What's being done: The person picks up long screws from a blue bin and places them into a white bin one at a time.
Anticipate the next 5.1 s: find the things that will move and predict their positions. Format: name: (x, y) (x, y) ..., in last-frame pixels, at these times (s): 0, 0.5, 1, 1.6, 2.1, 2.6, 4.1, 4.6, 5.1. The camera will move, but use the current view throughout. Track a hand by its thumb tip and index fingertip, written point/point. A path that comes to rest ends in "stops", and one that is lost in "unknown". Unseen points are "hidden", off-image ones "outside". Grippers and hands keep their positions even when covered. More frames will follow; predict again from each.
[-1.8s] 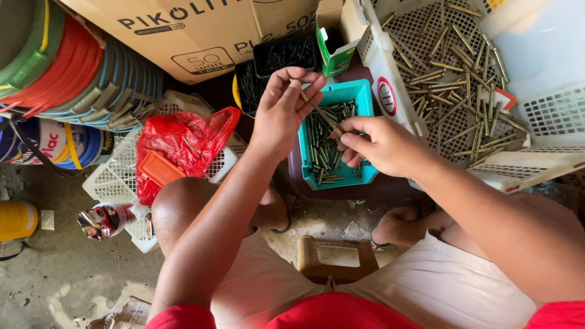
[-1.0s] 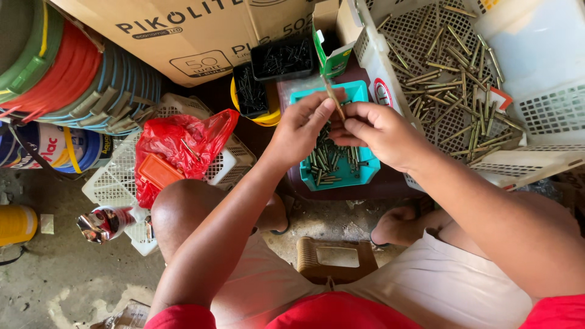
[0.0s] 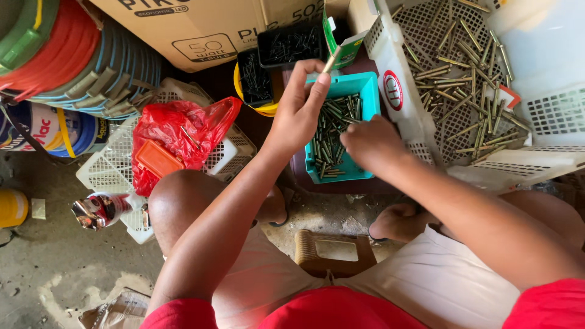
long brass screw: (330, 62) (328, 69) (332, 71) (334, 72) (338, 87) (347, 100) (341, 91) (340, 91) (342, 97)
left hand: (325, 79)/(328, 79) (318, 81)/(323, 82) (320, 83)/(325, 84) (323, 84)/(327, 86) (324, 90)/(328, 96) (333, 97)/(338, 104) (326, 90)/(332, 96) (325, 93)/(330, 99) (327, 97)/(332, 103)
right hand: (357, 143)/(358, 154) (352, 171)/(358, 175) (348, 170)/(356, 179) (350, 174)/(355, 180) (357, 109)/(356, 111) (366, 94)/(365, 105) (341, 160)/(347, 168) (339, 157)/(341, 161) (368, 96)/(366, 88)

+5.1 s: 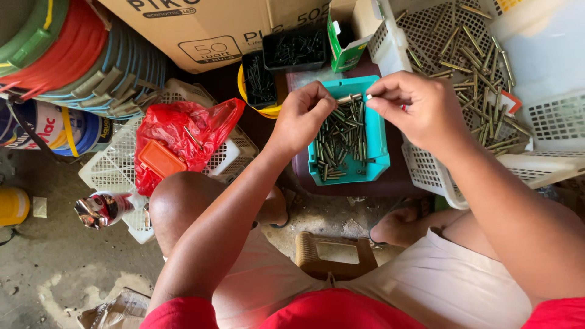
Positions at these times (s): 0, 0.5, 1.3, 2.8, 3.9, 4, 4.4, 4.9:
small metal nut: (369, 97) (365, 99) (367, 103) (384, 96) hidden hidden hidden hidden
left hand: (332, 100)/(337, 105) (335, 103)/(338, 111) (342, 107)/(340, 115) (332, 99)/(335, 110) (329, 90)/(325, 105) stops
right hand: (373, 99)/(371, 91) (370, 99)/(366, 94) (369, 97)/(377, 98) (380, 100)/(378, 91) (353, 160)/(352, 166) (353, 161)/(353, 164) (349, 153)/(350, 160) (347, 144)/(346, 151)

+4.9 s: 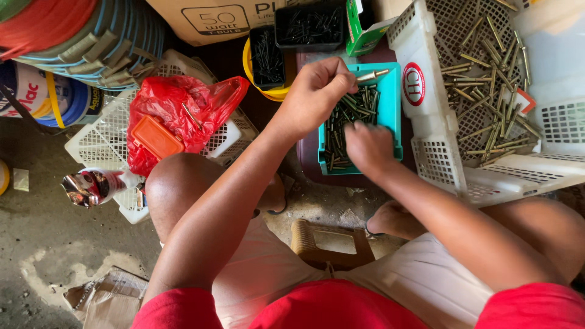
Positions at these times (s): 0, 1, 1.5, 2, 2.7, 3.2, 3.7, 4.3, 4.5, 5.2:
long brass screw: (369, 77) (375, 90) (376, 94) (375, 94) (372, 100) (372, 94) (373, 90) (373, 92) (373, 94) (375, 97)
small metal nut: hidden (396, 89) (397, 94) (398, 94) (394, 102) (396, 94) (401, 87) (399, 91) (395, 93) (395, 96)
left hand: (351, 76)/(349, 91) (360, 90)/(355, 99) (361, 94)/(354, 104) (364, 93)/(354, 101) (371, 102)/(358, 104) (368, 95)/(357, 98) (366, 90)/(356, 97) (367, 93)/(357, 97) (370, 97)/(359, 98) (373, 99)/(362, 98)
right hand: (355, 134)/(354, 140) (396, 92)/(396, 79) (396, 94)/(398, 85) (395, 92)/(398, 85) (398, 88)/(400, 106) (400, 91)/(396, 91) (401, 96)/(398, 83) (400, 89)/(402, 81) (398, 92)/(401, 93) (407, 87)/(403, 104)

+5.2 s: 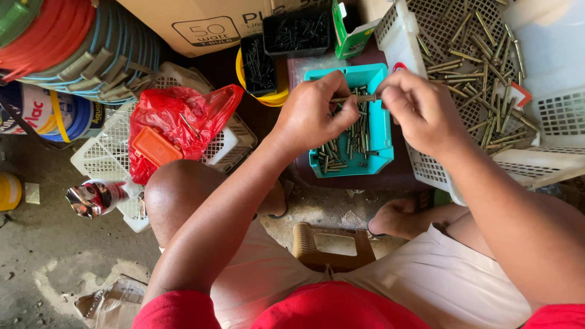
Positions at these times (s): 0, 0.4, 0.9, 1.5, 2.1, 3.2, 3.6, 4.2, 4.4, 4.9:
small metal nut: (378, 97) (379, 97) (377, 101) (386, 97) (385, 103) stops
left hand: (356, 101)/(346, 100) (356, 102)/(344, 100) (359, 103)/(348, 103) (358, 101)/(349, 100) (361, 106)/(354, 103) (358, 105)/(357, 99) (358, 106)/(357, 100) (358, 106)/(357, 97) (359, 105)/(357, 100) (365, 106)/(356, 102)
right hand: (389, 88)/(387, 104) (377, 97)/(383, 93) (377, 91)/(387, 105) (380, 96)/(384, 91) (385, 85)/(390, 105) (386, 86)/(389, 113) (386, 85)/(389, 114) (377, 101)/(387, 97) (374, 101)/(382, 99) (375, 110)/(384, 98)

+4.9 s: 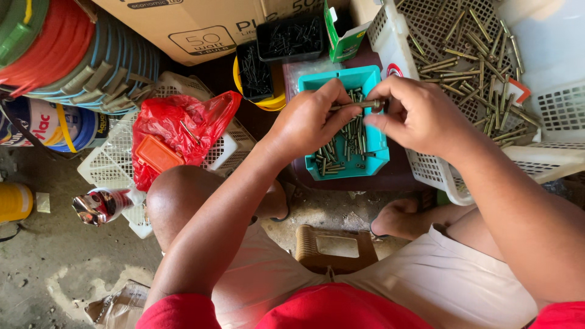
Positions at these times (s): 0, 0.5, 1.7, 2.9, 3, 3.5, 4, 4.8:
long brass screw: (358, 105) (360, 103) (440, 65) hidden hidden hidden hidden hidden
long brass screw: hidden hidden hidden hidden hidden (355, 92) (323, 54) (329, 62)
left hand: (356, 109)/(347, 105) (352, 109)/(347, 104) (337, 100)/(323, 92) (328, 109)/(321, 98) (328, 112)/(321, 101) (343, 105)/(342, 110) (311, 78)/(317, 73) (315, 85)/(321, 80)
right hand: (366, 112)/(375, 100) (375, 103)/(377, 95) (448, 65)/(455, 55) (349, 128)/(356, 130) (353, 114)/(358, 116) (375, 82)/(370, 83) (343, 136)/(347, 136) (341, 153)/(343, 162)

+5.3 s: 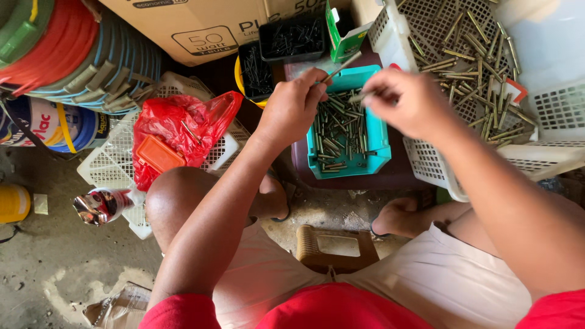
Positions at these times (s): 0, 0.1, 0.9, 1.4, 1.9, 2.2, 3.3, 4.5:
long brass screw: (340, 69) (346, 73) (355, 87) (349, 97) (344, 71) (336, 67) stops
short metal sleeve: (361, 95) (381, 75) (381, 78) hidden hidden hidden hidden hidden
left hand: (320, 84)/(329, 78) (323, 91)/(331, 86) (333, 100)/(340, 96) (353, 105)/(359, 97) (334, 84)/(344, 91) (327, 79)/(336, 86) stops
right hand: (369, 99)/(364, 90) (387, 81)/(385, 74) (384, 82)/(380, 75) (357, 84)/(342, 85) (366, 86)/(362, 74) (349, 134)/(350, 134) (337, 160)/(345, 172) (340, 126)/(341, 135)

